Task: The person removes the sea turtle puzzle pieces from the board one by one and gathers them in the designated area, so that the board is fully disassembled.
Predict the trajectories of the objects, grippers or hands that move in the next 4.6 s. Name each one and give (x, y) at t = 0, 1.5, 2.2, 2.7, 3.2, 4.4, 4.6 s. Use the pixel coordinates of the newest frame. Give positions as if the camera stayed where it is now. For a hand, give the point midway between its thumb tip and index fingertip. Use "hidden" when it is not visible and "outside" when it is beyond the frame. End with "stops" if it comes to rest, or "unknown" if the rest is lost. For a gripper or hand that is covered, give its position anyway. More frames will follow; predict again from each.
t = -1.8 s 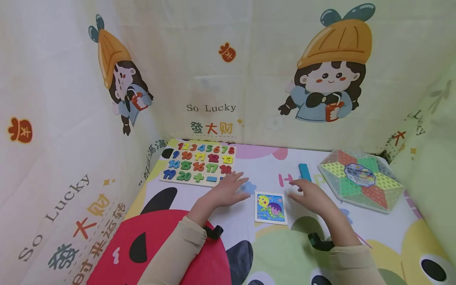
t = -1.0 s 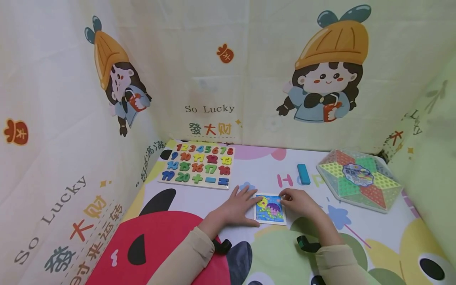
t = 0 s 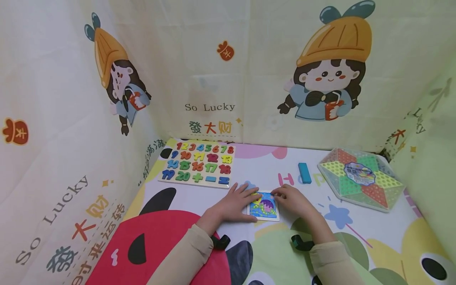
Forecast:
blue corner puzzle piece: (271, 197) (271, 197) (271, 197) (271, 196) (274, 194) (314, 192) (315, 192)
right hand: (274, 198) (272, 195) (272, 197) (271, 196) (277, 192) (318, 190) (319, 191)

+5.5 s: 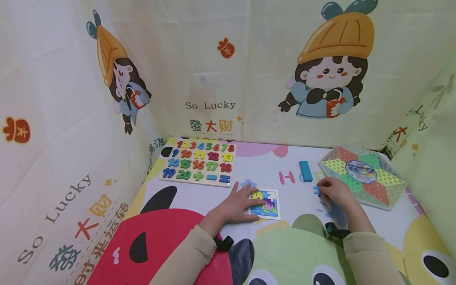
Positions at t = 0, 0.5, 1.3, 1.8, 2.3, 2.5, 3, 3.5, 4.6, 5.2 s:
blue and yellow edge puzzle piece: (264, 195) (264, 195) (264, 195) (264, 195) (264, 195) (264, 195) (264, 194) (264, 193) (299, 189) (301, 189)
right hand: (321, 189) (305, 185) (272, 192) (270, 197) (270, 197) (270, 197) (269, 195) (269, 194) (306, 187) (309, 190)

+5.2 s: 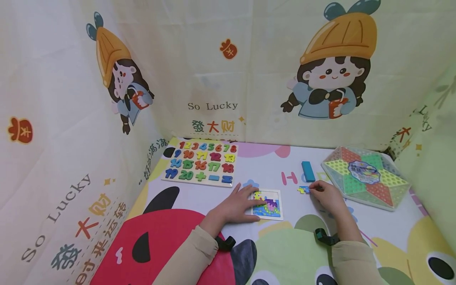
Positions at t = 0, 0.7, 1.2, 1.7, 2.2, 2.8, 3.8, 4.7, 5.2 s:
yellow turtle head puzzle piece: (258, 196) (258, 196) (258, 196) (258, 196) (258, 196) (258, 195) (273, 188) (291, 190) (290, 189)
right hand: (312, 191) (290, 190) (265, 199) (263, 199) (262, 197) (260, 192) (277, 185) (295, 187) (294, 187)

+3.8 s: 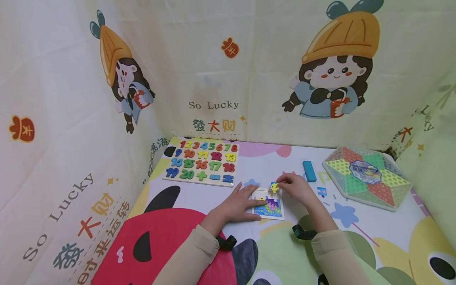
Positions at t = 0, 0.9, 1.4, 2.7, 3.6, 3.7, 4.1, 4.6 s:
yellow turtle head puzzle piece: (274, 188) (293, 189) stops
right hand: (278, 185) (296, 187) (295, 187) (281, 204) stops

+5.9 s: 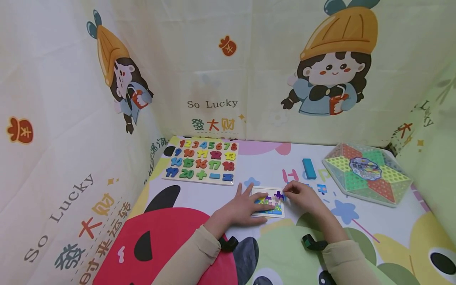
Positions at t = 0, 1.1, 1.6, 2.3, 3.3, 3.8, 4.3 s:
purple and blue edge puzzle piece: (279, 196) (317, 195) (322, 198) stops
right hand: (286, 194) (323, 193) (328, 197) (330, 199) (281, 196) (270, 197) (269, 197)

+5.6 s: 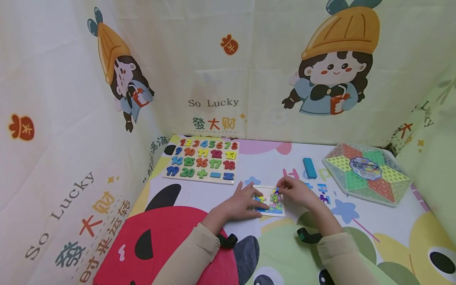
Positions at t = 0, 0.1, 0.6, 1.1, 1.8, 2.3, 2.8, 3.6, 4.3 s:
purple and yellow puzzle piece: (276, 195) (282, 193) (305, 196) (308, 198) stops
right hand: (280, 190) (285, 189) (308, 192) (310, 195) (293, 192) (268, 200) (266, 203) (263, 198) (272, 193)

